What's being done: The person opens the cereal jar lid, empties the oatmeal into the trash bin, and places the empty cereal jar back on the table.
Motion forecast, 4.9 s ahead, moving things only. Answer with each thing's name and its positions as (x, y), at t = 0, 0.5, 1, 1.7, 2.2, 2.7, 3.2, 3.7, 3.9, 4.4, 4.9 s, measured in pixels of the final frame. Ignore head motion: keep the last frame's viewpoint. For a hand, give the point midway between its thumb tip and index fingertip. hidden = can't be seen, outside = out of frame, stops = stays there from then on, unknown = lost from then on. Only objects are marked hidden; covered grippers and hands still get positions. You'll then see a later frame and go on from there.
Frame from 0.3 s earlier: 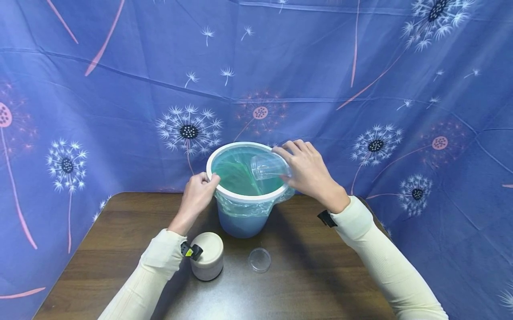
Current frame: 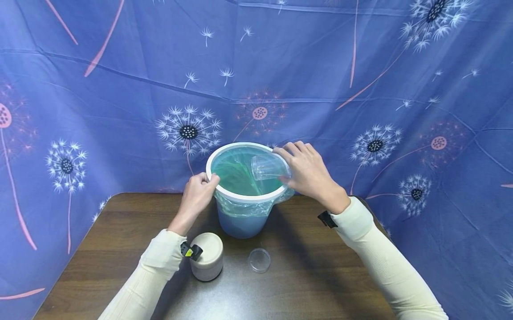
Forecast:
small clear plastic jar: (273, 166) (275, 167) (275, 170) (276, 172) (278, 173) (282, 172) (290, 173) (295, 171) (297, 172) (301, 178) (306, 185)
right hand: (282, 164) (282, 167) (281, 171) (282, 174) (286, 174) (291, 174) (296, 176) (299, 174) (301, 175) (305, 181) (309, 188)

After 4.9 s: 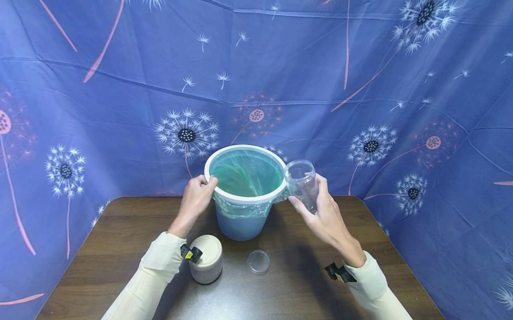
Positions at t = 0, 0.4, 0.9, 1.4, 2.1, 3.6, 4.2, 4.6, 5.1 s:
small clear plastic jar: (303, 185) (309, 190) (313, 195) (311, 205) (308, 215) (298, 244) (298, 247) stops
right hand: (306, 188) (309, 192) (313, 197) (311, 207) (306, 217) (296, 246) (296, 249) stops

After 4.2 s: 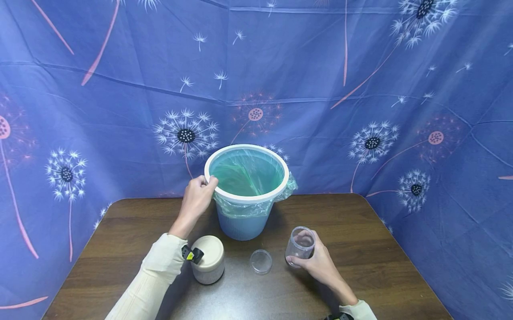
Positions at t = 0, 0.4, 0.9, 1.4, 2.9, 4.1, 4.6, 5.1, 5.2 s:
right hand: (298, 248) (298, 250) (299, 252) (307, 246) (224, 259) (207, 264) stops

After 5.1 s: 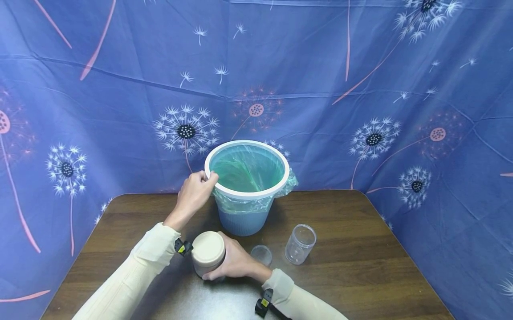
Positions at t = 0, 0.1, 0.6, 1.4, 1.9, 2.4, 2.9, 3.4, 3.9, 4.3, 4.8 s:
clear cereal jar with oatmeal: (209, 263) (209, 263) (211, 266) (218, 267) (222, 262) (230, 258) (238, 251) (245, 246) (246, 247) (244, 250) (244, 251)
beige round jar lid: (208, 247) (208, 247) (210, 250) (215, 251) (217, 246) (221, 245) (226, 240) (231, 236) (229, 240) (225, 245) (225, 245)
left hand: (213, 181) (213, 181) (214, 181) (214, 181) (213, 181) (214, 180) (210, 179) (207, 199) (236, 242) (244, 252) (244, 248)
right hand: (207, 260) (207, 260) (209, 264) (215, 265) (218, 261) (226, 261) (233, 257) (238, 251) (237, 250) (234, 255) (232, 253)

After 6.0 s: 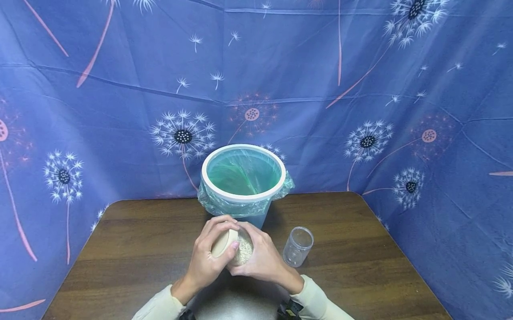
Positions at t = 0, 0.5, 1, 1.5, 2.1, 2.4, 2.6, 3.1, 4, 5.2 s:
left hand: (241, 238) (245, 240) (242, 258) (240, 262) (240, 261) (241, 253) (241, 247) (240, 234) (238, 249) (236, 243)
right hand: (234, 248) (236, 249) (237, 256) (236, 258) (237, 261) (236, 256) (236, 252) (236, 245) (239, 248) (237, 252)

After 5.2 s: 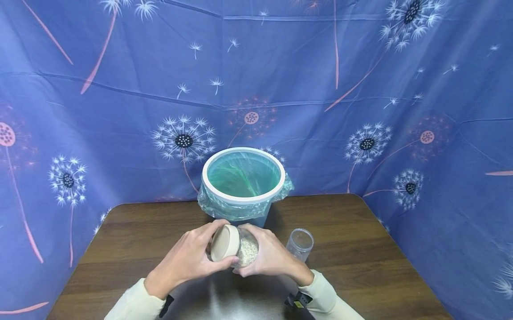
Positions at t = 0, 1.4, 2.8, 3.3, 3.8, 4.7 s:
clear cereal jar with oatmeal: (245, 248) (251, 245) (277, 226) (284, 218) (289, 209) (291, 187)
beige round jar lid: (225, 244) (209, 249) (191, 273) stops
left hand: (236, 245) (220, 249) (198, 279) (203, 272) (193, 225) (213, 189)
right hand: (237, 254) (249, 251) (277, 231) (285, 222) (287, 213) (292, 189)

